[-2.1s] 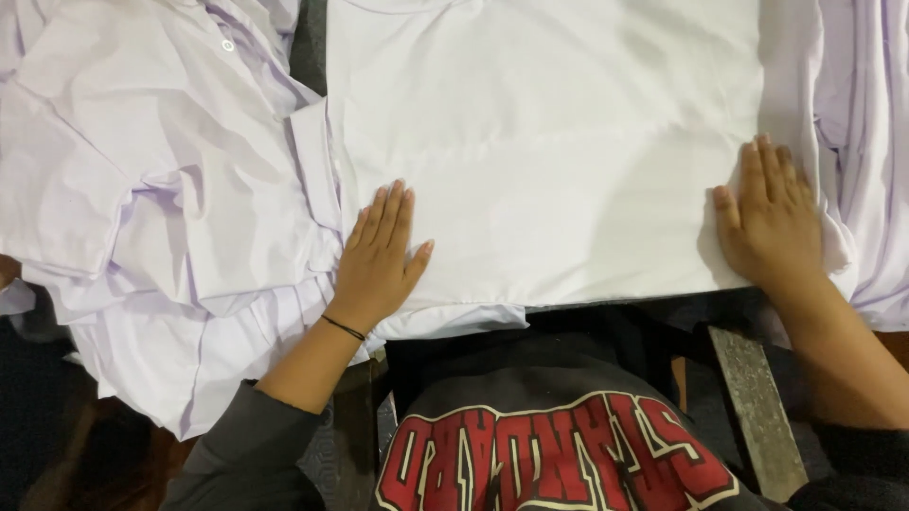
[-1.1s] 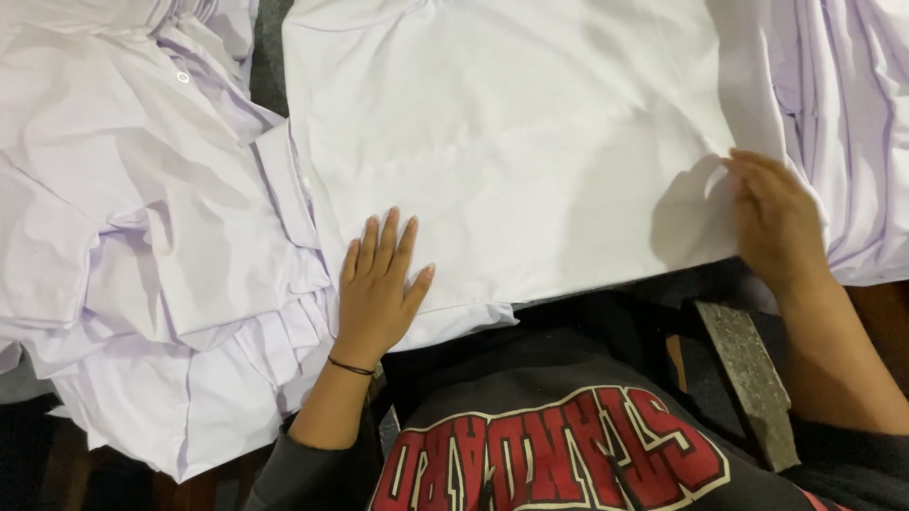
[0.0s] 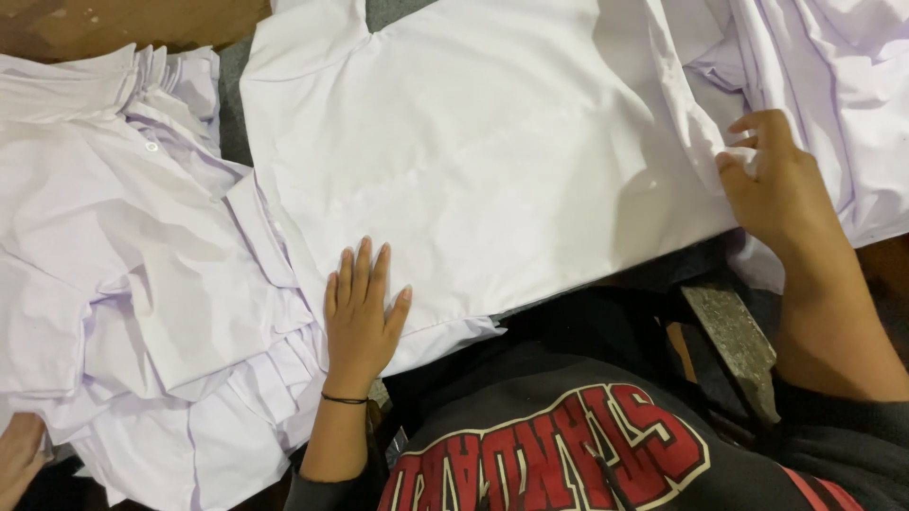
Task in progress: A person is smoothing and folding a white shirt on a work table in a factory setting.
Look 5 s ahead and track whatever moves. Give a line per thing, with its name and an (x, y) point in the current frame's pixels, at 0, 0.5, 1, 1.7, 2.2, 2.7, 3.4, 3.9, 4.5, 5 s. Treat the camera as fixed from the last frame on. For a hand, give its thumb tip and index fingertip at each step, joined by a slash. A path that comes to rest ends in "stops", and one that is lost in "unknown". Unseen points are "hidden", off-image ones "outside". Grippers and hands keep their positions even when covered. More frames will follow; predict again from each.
white short-sleeved shirt with badge: (486, 145) (491, 142) (490, 142) (488, 142) (504, 152) (513, 156) (513, 147) (506, 144) (492, 155) (484, 148)
right hand: (730, 159)/(737, 134) (811, 158)/(797, 131) (764, 72)/(776, 61) (765, 11)/(770, 8) (609, 172)/(608, 115) (700, 148)/(703, 89) (647, 63)/(641, 18) (580, 94)/(552, 59) outside outside

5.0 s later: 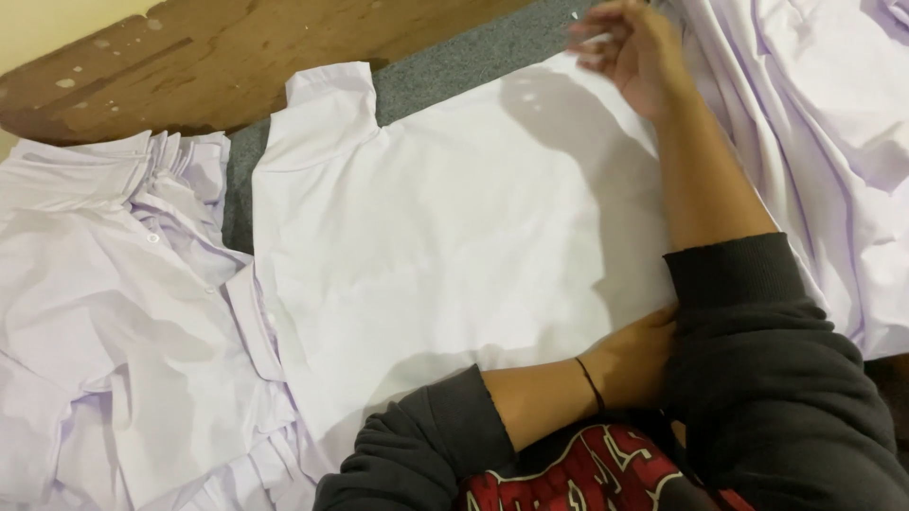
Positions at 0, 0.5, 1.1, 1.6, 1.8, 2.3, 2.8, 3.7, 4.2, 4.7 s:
white short-sleeved shirt with badge: (486, 248) (481, 245) (498, 239) (491, 241) (489, 240) (489, 244) (489, 247) (490, 248) (502, 237) (500, 238)
left hand: (685, 379)/(692, 368) (689, 373)/(695, 359) (686, 383)/(734, 342) (693, 377)/(739, 340) (693, 376)/(745, 337) (688, 392)/(748, 336) (700, 377)/(744, 342) (687, 381)/(697, 364) (691, 387)/(703, 361) (691, 387)/(690, 365)
right hand: (625, 1)/(593, 15) (622, 10)/(615, 9) (581, 128)/(544, 161) (605, 138)/(565, 147) (594, 184)/(556, 213) (597, 196)/(555, 235) (576, 134)/(537, 197) (566, 49)/(542, 60) (569, 49)/(572, 31) (484, 116)/(459, 116)

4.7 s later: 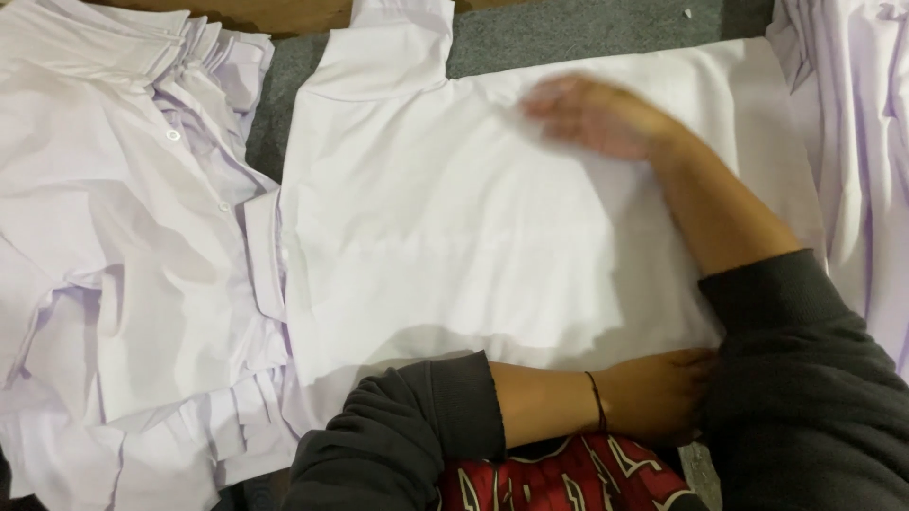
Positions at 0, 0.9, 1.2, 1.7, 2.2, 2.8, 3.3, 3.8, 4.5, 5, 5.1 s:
white short-sleeved shirt with badge: (545, 231) (545, 231) (546, 235) (544, 236) (550, 244) (533, 265) (530, 286) (538, 311) (547, 289) (566, 279) (562, 268)
left hand: (695, 432)/(698, 409) (692, 441)/(698, 418) (689, 440)/(703, 415) (700, 431)/(762, 404) (689, 436)/(768, 406) (594, 492)/(641, 493) outside/(583, 473) outside/(624, 482) outside (686, 369)/(669, 284) (738, 429)/(747, 340)
right hand: (572, 96)/(540, 87) (499, 109)/(461, 125) (550, 24)/(558, 7) (720, 133)/(663, 148) (770, 177)/(709, 186) (773, 230)/(774, 219) (603, 334)/(592, 290) (612, 331)/(602, 300) (654, 349)/(632, 300) (848, 347)/(754, 291) (878, 335)/(758, 282)

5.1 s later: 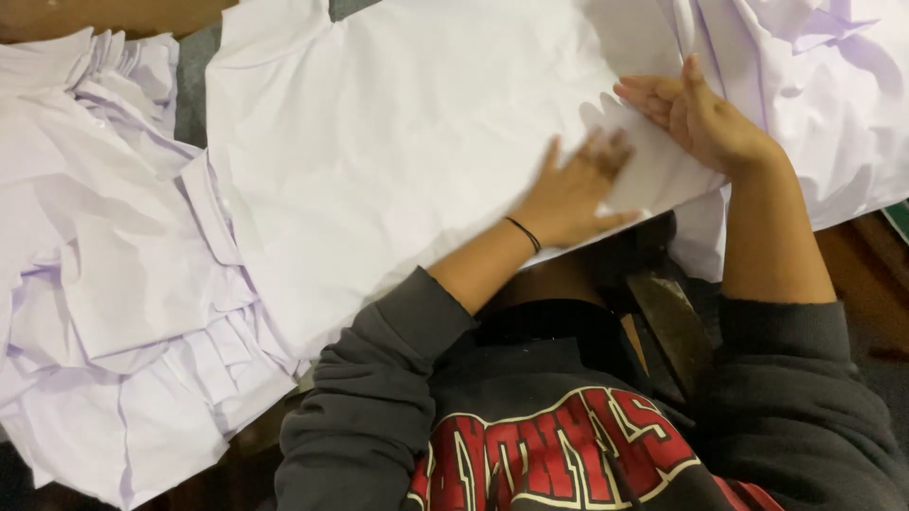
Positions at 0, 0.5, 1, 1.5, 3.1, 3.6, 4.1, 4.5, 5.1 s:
white short-sleeved shirt with badge: (457, 125) (454, 121) (428, 122) (384, 172) (414, 101) (419, 126) (431, 110) (426, 95) (438, 97)
left hand: (643, 216)/(633, 142) (641, 186)/(624, 136) (465, 284)/(487, 272) (321, 349)/(346, 311) (208, 249)/(220, 250) (199, 285)/(220, 289) (193, 213)/(194, 214) (221, 189)/(226, 185) (537, 226)/(558, 198)
right hand: (692, 60)/(620, 82) (665, 70)/(624, 84) (594, 175)/(579, 129) (461, 297)/(434, 278) unknown

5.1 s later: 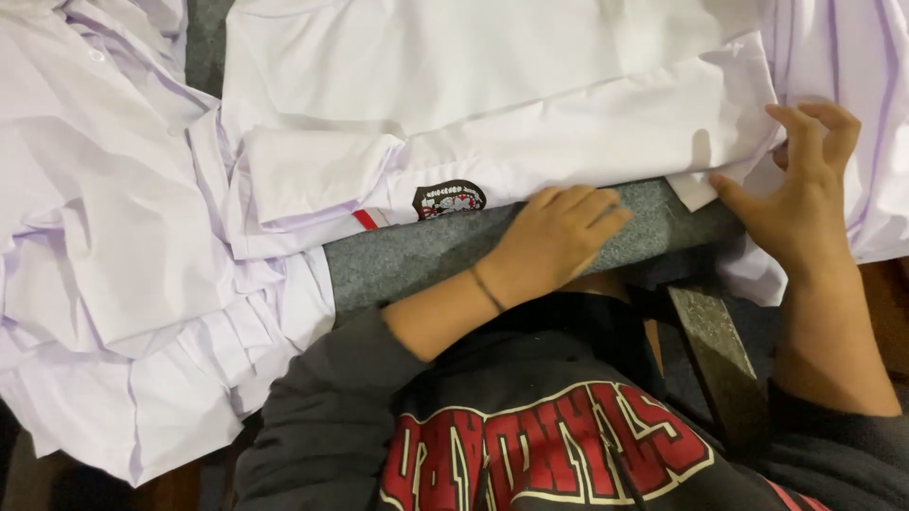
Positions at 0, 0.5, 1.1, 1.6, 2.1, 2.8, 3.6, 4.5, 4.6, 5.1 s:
left hand: (595, 240)/(627, 215) (614, 126)/(654, 125) (619, 128)/(680, 123) (625, 205)/(666, 192) (545, 214)/(582, 202) (465, 219)/(498, 209) (467, 223)/(492, 214) (658, 339)/(699, 303) (615, 240)/(613, 178) (678, 357)/(724, 321)
right hand: (718, 184)/(772, 112) (721, 162)/(783, 139) (823, 108)/(837, 93) (721, 143)/(765, 66) (725, 158)/(794, 120) (801, 149)/(801, 157) (805, 170)/(804, 166) (683, 160)/(670, 157) (666, 167)/(651, 156) (692, 128)/(673, 135)

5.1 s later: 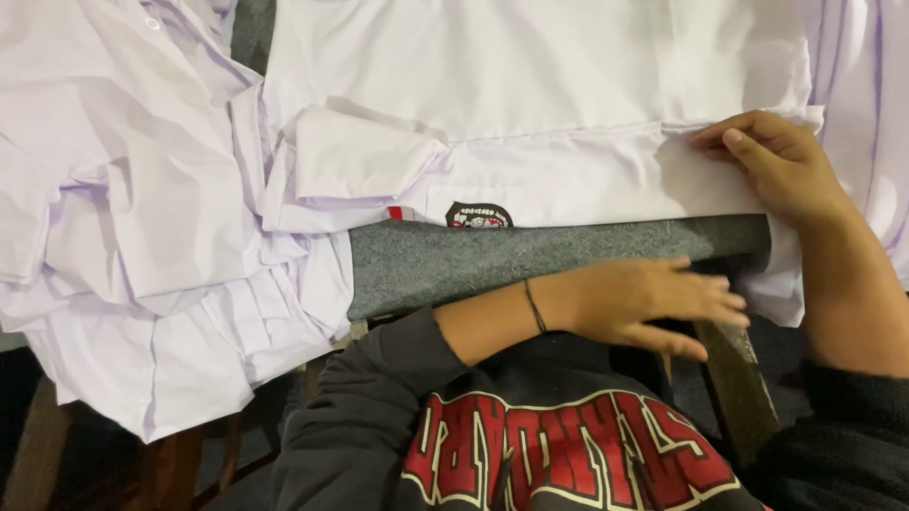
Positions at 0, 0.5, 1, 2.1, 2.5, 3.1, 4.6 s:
white short-sleeved shirt with badge: (543, 74) (541, 76) (546, 71) (551, 84) (535, 79) (495, 82) (450, 119)
left hand: (694, 358)/(744, 326) (710, 396)/(772, 366) (701, 332)/(740, 307) (591, 208)/(596, 150) (589, 208)/(593, 151) (460, 250)/(480, 237) (271, 223)/(233, 208)
right hand: (727, 133)/(706, 139) (757, 114)/(731, 121) outside/(861, 81) (685, 187)/(628, 153) (793, 135)/(820, 85) (637, 174)/(634, 166) (407, 280)/(387, 236)

